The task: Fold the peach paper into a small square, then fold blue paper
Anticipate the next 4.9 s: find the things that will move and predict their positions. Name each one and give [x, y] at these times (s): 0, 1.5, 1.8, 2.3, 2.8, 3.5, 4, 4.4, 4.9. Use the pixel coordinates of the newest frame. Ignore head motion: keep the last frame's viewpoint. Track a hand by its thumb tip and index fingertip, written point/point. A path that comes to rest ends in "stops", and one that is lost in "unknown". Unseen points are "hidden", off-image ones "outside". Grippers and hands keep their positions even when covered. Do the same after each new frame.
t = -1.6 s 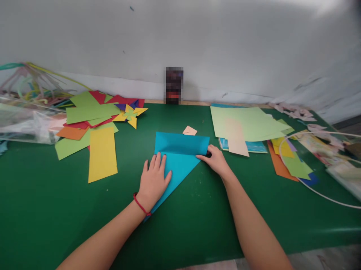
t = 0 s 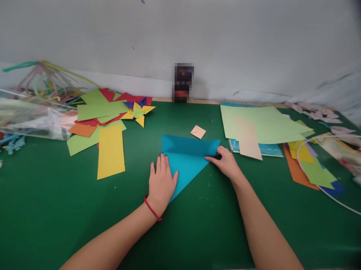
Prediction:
blue folded paper sheet: [183, 162] [182, 170] [181, 172] [179, 173] [181, 175] [179, 177] [180, 177] [178, 175] [179, 172]
left hand: [179, 171]/[169, 156] [178, 172]/[172, 161] [177, 172]/[169, 159] [178, 172]/[174, 159] [176, 172]/[170, 158] [166, 173]/[167, 163] [169, 171]/[167, 158] stops
right hand: [206, 156]/[216, 158] [220, 158]/[209, 158] [175, 153]/[167, 152] [172, 155]/[161, 153] [172, 155]/[162, 153] [173, 156]/[162, 153] [173, 157]/[162, 154] [177, 160]/[168, 153] [209, 165]/[196, 155]

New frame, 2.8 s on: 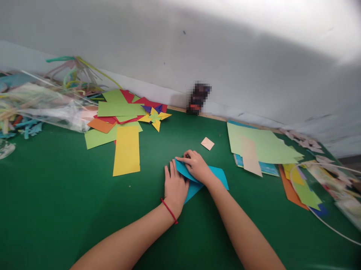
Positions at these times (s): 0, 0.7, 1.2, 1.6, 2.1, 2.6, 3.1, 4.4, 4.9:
blue folded paper sheet: [193, 181] [191, 183] [191, 183] [190, 181] [191, 177] [190, 179] [185, 182] [195, 168] [194, 170]
left hand: [189, 177]/[182, 163] [180, 177]/[179, 168] [183, 176]/[180, 163] [183, 176]/[179, 162] [184, 176]/[179, 163] [184, 175]/[180, 162] [176, 159]/[180, 154] [184, 160]/[183, 158] [183, 158]/[182, 156]
right hand: [186, 161]/[176, 158] [186, 162]/[176, 158] [186, 163]/[176, 158] [189, 166]/[181, 158] [219, 174]/[207, 164] [230, 165]/[219, 160] [226, 175]/[219, 164] [228, 159]/[231, 168] [227, 159]/[227, 166]

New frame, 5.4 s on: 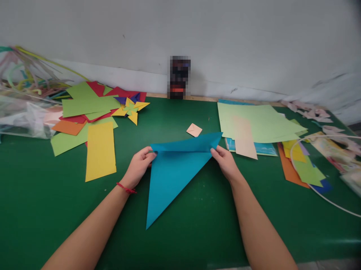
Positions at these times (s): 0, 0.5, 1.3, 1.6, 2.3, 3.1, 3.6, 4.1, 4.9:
blue folded paper sheet: [175, 169] [174, 171] [174, 164] [174, 164] [172, 177] [168, 180] [167, 189] [177, 175] [177, 176]
left hand: [157, 153]/[159, 156] [162, 158]/[162, 154] [156, 151]/[157, 153] [155, 151]/[155, 154] [151, 149]/[158, 154] [162, 157]/[164, 151] [165, 166]/[171, 153] [176, 174]/[171, 155] [174, 175]/[172, 157]
right hand: [210, 150]/[206, 149] [204, 155]/[201, 150] [205, 153]/[201, 149] [206, 154]/[201, 148] [209, 156]/[205, 158] [192, 154]/[191, 141] [165, 168]/[167, 151] [186, 163]/[195, 149] [207, 160]/[204, 156]

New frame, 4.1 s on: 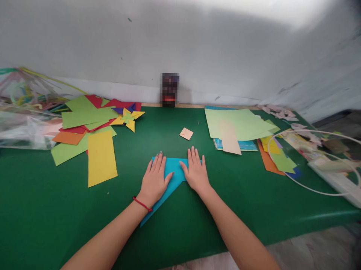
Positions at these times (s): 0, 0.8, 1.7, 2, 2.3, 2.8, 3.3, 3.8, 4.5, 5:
blue folded paper sheet: [174, 174] [175, 175] [169, 195] [168, 198] [169, 188] [167, 188] [159, 182] [166, 190] [166, 189] [158, 178]
left hand: [173, 173]/[167, 157] [172, 174]/[168, 158] [165, 169]/[167, 169] [167, 171]/[169, 172] [172, 168]/[175, 167] [170, 166]/[173, 165] [159, 163]/[163, 162] [168, 168]/[170, 168] [168, 169]/[172, 168] [153, 161]/[158, 160]
right hand: [181, 163]/[189, 150] [199, 158]/[196, 155] [191, 164]/[189, 165] [189, 162]/[186, 158] [180, 166]/[175, 165] [177, 165]/[174, 165] [196, 157]/[193, 153] [180, 165]/[178, 167] [177, 168]/[173, 167] [200, 155]/[196, 156]

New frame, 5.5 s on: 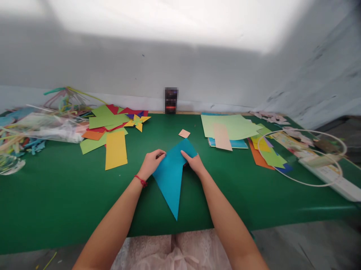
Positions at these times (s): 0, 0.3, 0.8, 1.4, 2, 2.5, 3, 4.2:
blue folded paper sheet: [172, 173] [171, 176] [179, 171] [179, 172] [178, 172] [177, 175] [178, 174] [179, 167]
left hand: [165, 155]/[167, 155] [167, 155]/[170, 158] [167, 157]/[169, 160] [170, 158]/[168, 162] [170, 159]/[169, 161] [170, 156]/[170, 161] [169, 157]/[165, 163] [163, 151]/[165, 156]
right hand: [182, 153]/[181, 155] [179, 154]/[178, 155] [187, 149]/[189, 157] [186, 149]/[189, 158] [187, 149]/[185, 155] [184, 151]/[186, 158] [186, 149]/[184, 152] [193, 146]/[191, 146]

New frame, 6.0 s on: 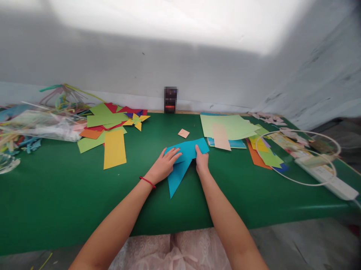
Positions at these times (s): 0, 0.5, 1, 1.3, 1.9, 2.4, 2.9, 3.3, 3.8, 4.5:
blue folded paper sheet: [182, 161] [180, 163] [177, 156] [176, 159] [177, 168] [179, 164] [180, 165] [181, 169] [181, 167] [176, 169]
left hand: [172, 163]/[183, 154] [165, 155]/[169, 145] [155, 148]/[154, 143] [158, 152]/[153, 142] [163, 157]/[162, 150] [166, 155]/[161, 144] [165, 144]/[162, 135] [166, 144]/[164, 135] [167, 143]/[168, 145] [168, 143]/[167, 146]
right hand: [197, 145]/[197, 145] [199, 144]/[189, 145] [188, 149]/[186, 148] [185, 151]/[183, 150] [186, 150]/[182, 153] [181, 147]/[182, 149] [182, 146]/[181, 147] [179, 146]/[180, 150] [179, 143]/[178, 147] [180, 143]/[180, 147]

